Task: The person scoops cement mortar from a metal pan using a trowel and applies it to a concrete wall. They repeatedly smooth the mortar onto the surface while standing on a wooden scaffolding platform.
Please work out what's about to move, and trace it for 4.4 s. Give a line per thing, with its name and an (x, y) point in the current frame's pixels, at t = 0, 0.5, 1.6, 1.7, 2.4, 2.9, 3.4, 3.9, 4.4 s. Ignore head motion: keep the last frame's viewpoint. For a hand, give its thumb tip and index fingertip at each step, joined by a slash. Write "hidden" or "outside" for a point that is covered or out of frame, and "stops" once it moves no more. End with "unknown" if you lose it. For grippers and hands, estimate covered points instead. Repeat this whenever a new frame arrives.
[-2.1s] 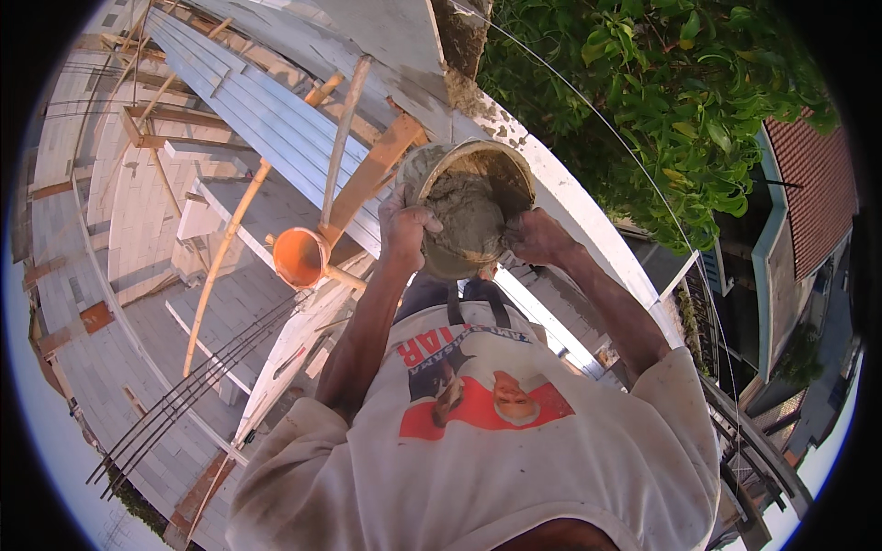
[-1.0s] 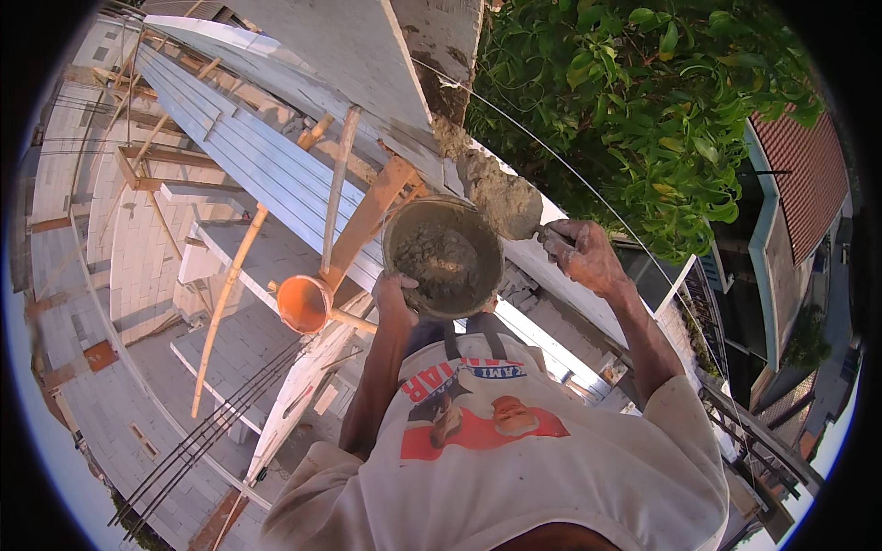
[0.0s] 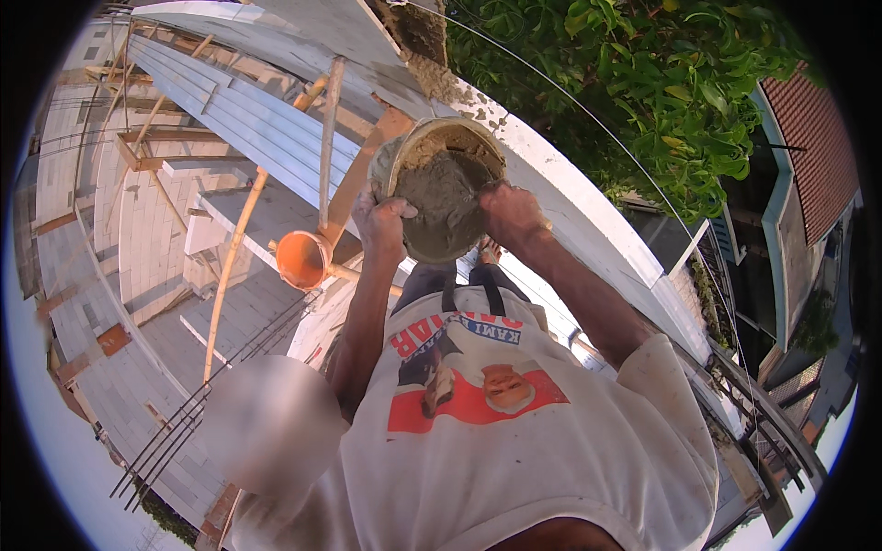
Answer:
mortar-stained grey-green bucket: (441, 189) (454, 183) (422, 207) (423, 207) (427, 179) (425, 178) (434, 172) (435, 175) (426, 206)
metal trowel with wooden handle: (477, 176) (466, 228) (425, 33) (434, 41) (458, 165) (465, 166) (446, 201) (475, 195) (419, 32)
left hand: (399, 201)/(399, 181) (402, 201)/(403, 179) (389, 226)/(383, 216) (389, 225)/(383, 215) (371, 189)/(370, 173) (382, 204)/(372, 194) (382, 201)/(374, 180) (395, 200)/(385, 184) (386, 225)/(381, 216)
right hand: (501, 213)/(500, 206) (488, 237)/(482, 229) (444, 62)/(446, 45) (457, 75)/(463, 56) (479, 206)/(475, 187) (489, 211)/(490, 199) (475, 227)/(464, 212) (501, 218)/(497, 208) (450, 69)/(451, 54)

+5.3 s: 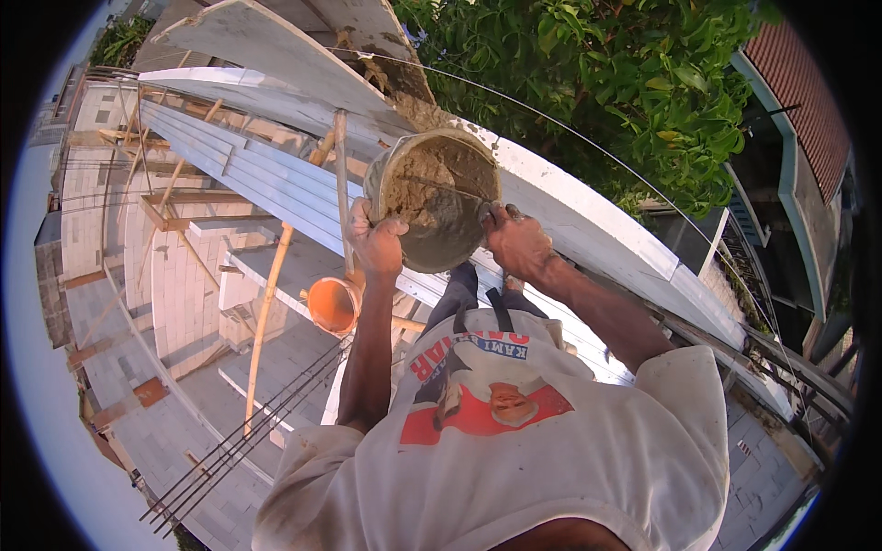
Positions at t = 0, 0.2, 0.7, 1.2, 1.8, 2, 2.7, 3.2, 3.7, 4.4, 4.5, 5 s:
mortar-stained grey-green bucket: (436, 200) (435, 200) (448, 205) (451, 201) (438, 220) (445, 214) (444, 199) (439, 204) (449, 201) (474, 207) (471, 203) (445, 235)
metal trowel with wooden handle: (466, 194) (475, 183) (465, 240) (482, 211) (448, 111) (488, 220) (447, 202) (463, 202) (483, 189) (481, 247) (482, 250) (486, 186)
left hand: (396, 222)/(388, 209) (406, 233)/(396, 224) (408, 229)/(398, 217) (414, 213)/(406, 209) (406, 244)/(396, 232) (407, 238)/(400, 222) (397, 218)/(389, 193) (398, 225)/(391, 213) (421, 241)/(412, 235) (431, 237)/(415, 231) (423, 225)/(411, 215) (413, 253)/(401, 249)
right hand: (496, 234)/(489, 216) (494, 230)/(493, 222) (488, 260)/(476, 247) (505, 229)/(500, 229) (485, 178)/(483, 149) (511, 244)/(505, 222) (475, 240)/(472, 226) (501, 245)/(495, 228) (509, 239)/(510, 221) (497, 264)/(502, 273) (497, 268)/(502, 275) (507, 205)/(507, 219)

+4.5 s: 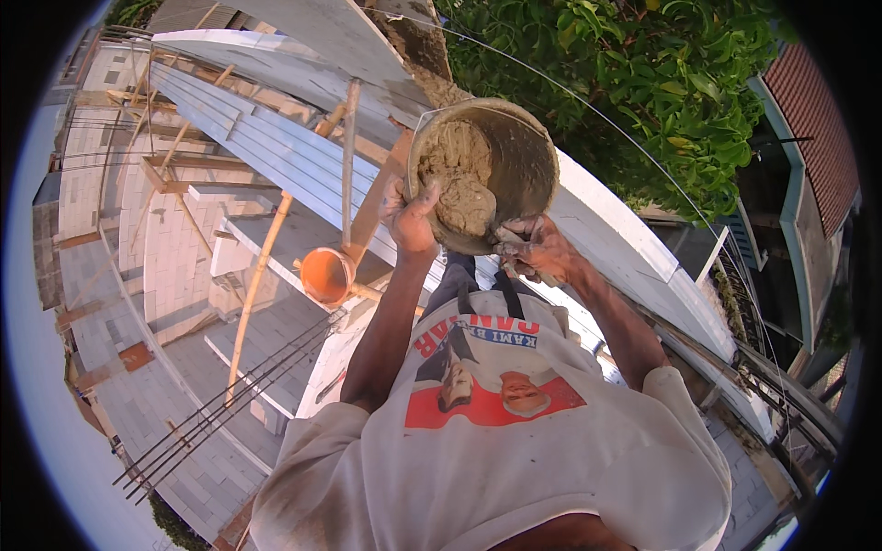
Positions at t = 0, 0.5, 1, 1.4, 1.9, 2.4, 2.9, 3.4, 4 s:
mortar-stained grey-green bucket: (482, 175) (453, 215) (443, 217) (452, 183) (455, 173) (479, 203) (490, 183) (474, 200) (447, 237)
metal trowel with wooden handle: (488, 223) (499, 159) (465, 91) (458, 165) (463, 198) (507, 197) (491, 225) (498, 203) (490, 149)
left hand: (431, 190)/(420, 181) (415, 224)/(404, 219) (402, 233)/(394, 228) (405, 199)/(398, 179) (408, 190)/(400, 177) (454, 217)/(444, 207) (442, 224)/(424, 217) (437, 205)/(424, 201) (419, 235)/(410, 224)
right hand: (502, 243)/(506, 251) (519, 180)/(517, 194) (487, 156)/(488, 126) (479, 220)/(480, 201) (503, 230)/(496, 214) (522, 229)/(521, 212) (512, 248)/(507, 247) (525, 239)/(514, 234) (493, 202)/(506, 176)

